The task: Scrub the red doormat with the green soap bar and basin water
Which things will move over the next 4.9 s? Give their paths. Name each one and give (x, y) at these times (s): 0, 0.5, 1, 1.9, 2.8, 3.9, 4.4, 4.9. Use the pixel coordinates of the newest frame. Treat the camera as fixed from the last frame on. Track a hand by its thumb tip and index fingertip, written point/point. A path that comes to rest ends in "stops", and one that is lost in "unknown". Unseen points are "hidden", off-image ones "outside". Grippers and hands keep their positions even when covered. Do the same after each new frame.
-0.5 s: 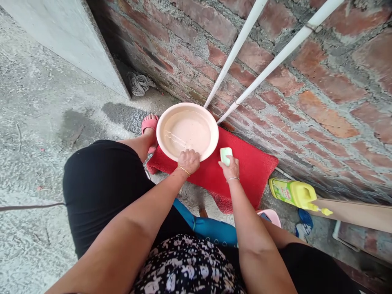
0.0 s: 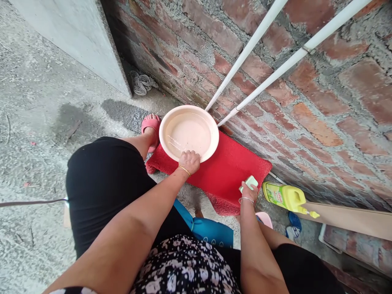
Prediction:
light green soap-shaped scrub brush: (249, 184) (230, 159) (246, 174) hidden (248, 188) hidden (230, 146) (256, 184)
right hand: (242, 182)/(249, 183) (223, 165)/(230, 160) (238, 173)/(245, 174) unknown

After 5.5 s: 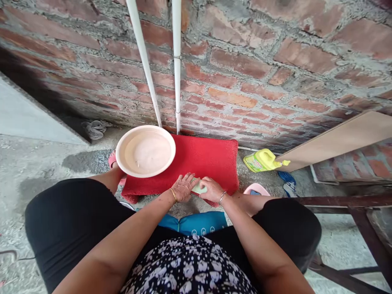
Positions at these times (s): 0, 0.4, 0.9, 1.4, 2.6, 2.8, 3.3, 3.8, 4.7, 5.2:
light green soap-shaped scrub brush: (200, 188) (195, 181) (186, 167) (188, 157) (209, 160) (188, 145) (194, 144) (209, 151) (190, 183) (181, 178)
left hand: (191, 195)/(200, 179) (193, 186)/(192, 173) (191, 172)/(181, 161) (196, 162)/(185, 153) (212, 167)/(207, 156) (195, 149)/(187, 142) (200, 149)/(192, 142) (213, 158)/(208, 148) (193, 191)/(187, 177) (184, 186)/(178, 173)
right hand: (201, 195)/(201, 190) (200, 185)/(202, 176) (212, 170)/(213, 172) stops

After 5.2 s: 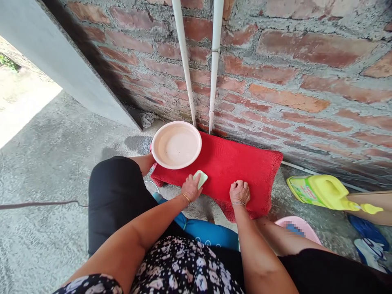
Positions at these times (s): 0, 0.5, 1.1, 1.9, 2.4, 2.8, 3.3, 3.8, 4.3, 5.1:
light green soap-shaped scrub brush: (200, 178) (194, 171) (209, 189) (195, 174) (197, 172) (196, 168) (206, 169) (206, 163) (199, 174) (209, 187)
left hand: (201, 187)/(198, 172) (198, 179)/(194, 165) (210, 200)/(209, 183) (201, 182)/(194, 169) (203, 180)/(196, 167) (200, 174)/(194, 162) (210, 178)/(206, 166) (212, 170)/(206, 159) (204, 183)/(200, 171) (210, 198)/(209, 184)

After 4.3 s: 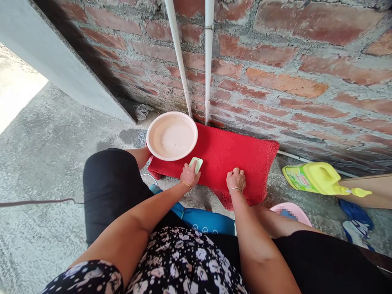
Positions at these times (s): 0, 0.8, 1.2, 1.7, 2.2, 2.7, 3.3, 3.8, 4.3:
light green soap-shaped scrub brush: (195, 165) (206, 178) (213, 185) (212, 184) (213, 173) (213, 170) (216, 168) stops
left hand: (201, 174)/(197, 162) (207, 188)/(206, 174) (212, 193)/(213, 179) (211, 192)/(214, 180) (209, 179)/(213, 170) (210, 173)/(214, 167) (213, 171)/(218, 164) stops
right hand: (232, 172)/(233, 173) (232, 172)/(233, 172) (232, 172)/(233, 171) (233, 171)/(233, 170) (229, 163)/(229, 162) (218, 166)/(217, 166) (215, 178)/(216, 165) stops

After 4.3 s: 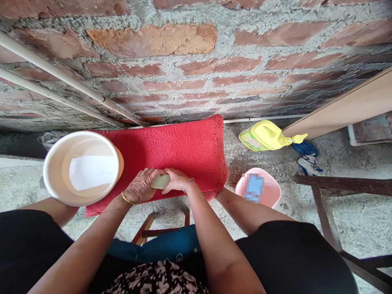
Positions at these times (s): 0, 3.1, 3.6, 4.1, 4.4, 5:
light green soap-shaped scrub brush: (160, 181) hidden hidden (258, 149) (144, 174) (186, 167)
left hand: (157, 186)/(164, 175) (163, 191)/(159, 182) (165, 192)/(161, 181) (150, 196)/(149, 183) (141, 196)/(139, 180) (140, 196)/(134, 178)

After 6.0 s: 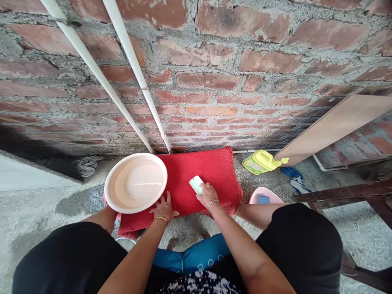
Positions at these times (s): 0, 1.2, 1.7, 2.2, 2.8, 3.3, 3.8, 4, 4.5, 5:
light green soap-shaped scrub brush: (197, 185) (204, 174) (227, 176) (188, 172) (200, 170) (209, 164) (191, 164) (170, 164) (232, 163) (182, 172)
right hand: (197, 196)/(200, 186) (202, 183)/(205, 174) (223, 182)/(230, 177) (190, 181)/(190, 172) (197, 178)/(202, 169) (207, 172)/(211, 164) (190, 172)/(194, 164) (169, 172)/(172, 164) (228, 168)/(235, 164) (182, 181)/(184, 171)

